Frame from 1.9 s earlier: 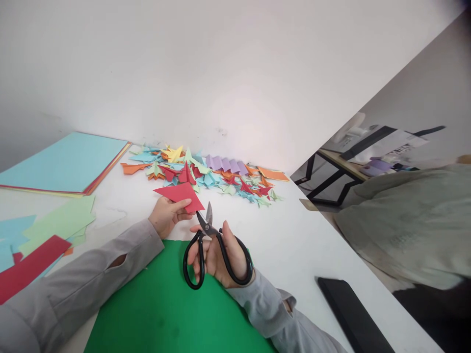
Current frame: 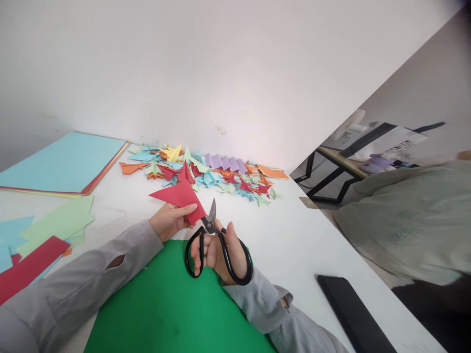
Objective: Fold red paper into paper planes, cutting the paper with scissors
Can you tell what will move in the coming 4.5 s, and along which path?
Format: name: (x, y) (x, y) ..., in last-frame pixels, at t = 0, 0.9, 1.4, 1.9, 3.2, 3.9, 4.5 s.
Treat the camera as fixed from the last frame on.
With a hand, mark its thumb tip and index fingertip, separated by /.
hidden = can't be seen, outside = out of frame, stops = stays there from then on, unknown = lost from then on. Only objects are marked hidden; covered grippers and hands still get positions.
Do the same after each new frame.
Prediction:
right hand: (227, 219)/(197, 218) (227, 220)/(195, 214) (226, 221)/(196, 209) (228, 221)/(196, 209) (225, 217)/(198, 208) (226, 218)/(197, 208) (227, 218)/(191, 216)

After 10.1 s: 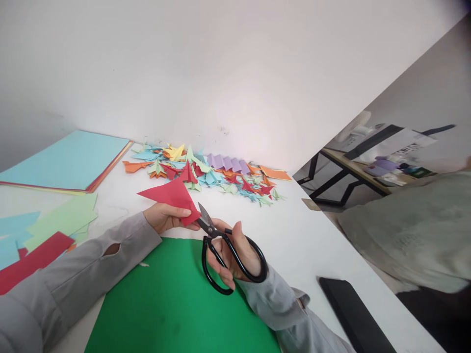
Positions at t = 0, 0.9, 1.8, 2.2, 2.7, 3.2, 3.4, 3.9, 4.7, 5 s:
folded red paper: (174, 196) (173, 194) (178, 197) (177, 196) (179, 198) (186, 200) (185, 199) (183, 199) (189, 197) (187, 199)
left hand: (192, 212)/(198, 211) (189, 211)/(196, 212) (195, 204)/(199, 204) (193, 204)/(197, 203) (196, 206)/(200, 206) (196, 204)/(200, 201) stops
right hand: (232, 216)/(196, 216) (236, 216)/(196, 212) (231, 214)/(198, 210) stops

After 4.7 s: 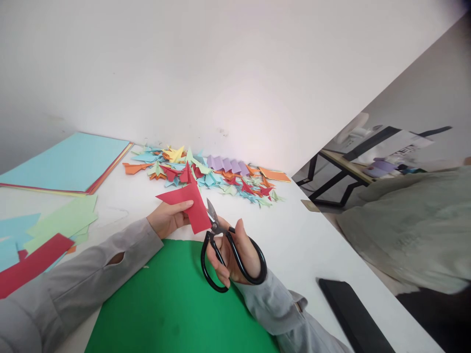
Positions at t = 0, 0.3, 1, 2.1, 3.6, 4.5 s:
folded red paper: (189, 199) (187, 201) (189, 204) (192, 208) (188, 205) (190, 210)
left hand: (195, 201)/(199, 199) (195, 203)/(199, 201) (197, 204)/(199, 203) (200, 207)/(203, 206) (194, 202)/(199, 201) (197, 206)/(201, 212)

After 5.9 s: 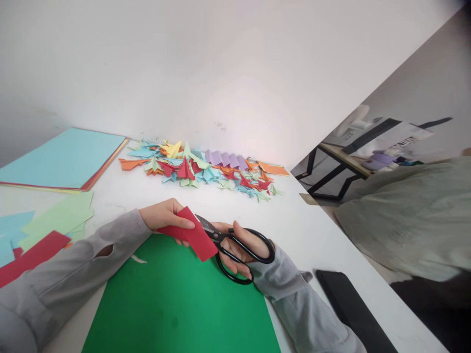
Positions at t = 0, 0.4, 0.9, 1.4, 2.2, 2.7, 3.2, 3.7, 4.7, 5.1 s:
left hand: (196, 227)/(199, 232) (198, 224)/(200, 229) (197, 221)/(198, 226) (198, 228)/(199, 233) (199, 217)/(199, 227) (197, 222)/(199, 229) (196, 219)/(198, 226) (197, 223)/(199, 230) (197, 218)/(200, 226) (197, 217)/(200, 224)
right hand: (225, 216)/(196, 229) (227, 212)/(196, 222) (231, 206)/(197, 218) (227, 211)/(195, 224) (228, 209)/(195, 221) (225, 210)/(192, 229) (232, 206)/(196, 219) (229, 208)/(194, 218) (229, 208)/(194, 221) (230, 207)/(196, 216)

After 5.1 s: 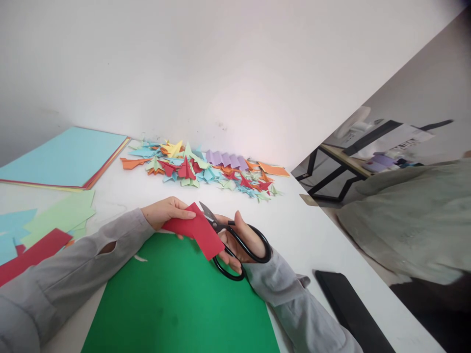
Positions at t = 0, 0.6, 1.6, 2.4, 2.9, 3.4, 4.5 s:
folded red paper: (195, 228) (197, 233) (197, 234) (196, 240) (194, 242) (194, 231) (195, 217)
black-handled scissors: (230, 237) (227, 238) (227, 237) (224, 240) (224, 239) (235, 214) (265, 223)
left hand: (198, 216)/(200, 223) (200, 220)/(201, 228) (200, 222)/(200, 228) (200, 227)/(199, 233) (199, 228)/(197, 234) (199, 220)/(198, 228) (200, 205)/(201, 214)
right hand: (230, 207)/(196, 215) (227, 208)/(194, 216) (231, 207)/(195, 214) (228, 208)/(192, 216) (234, 205)/(195, 220) (226, 212)/(232, 205) (218, 216)/(215, 219)

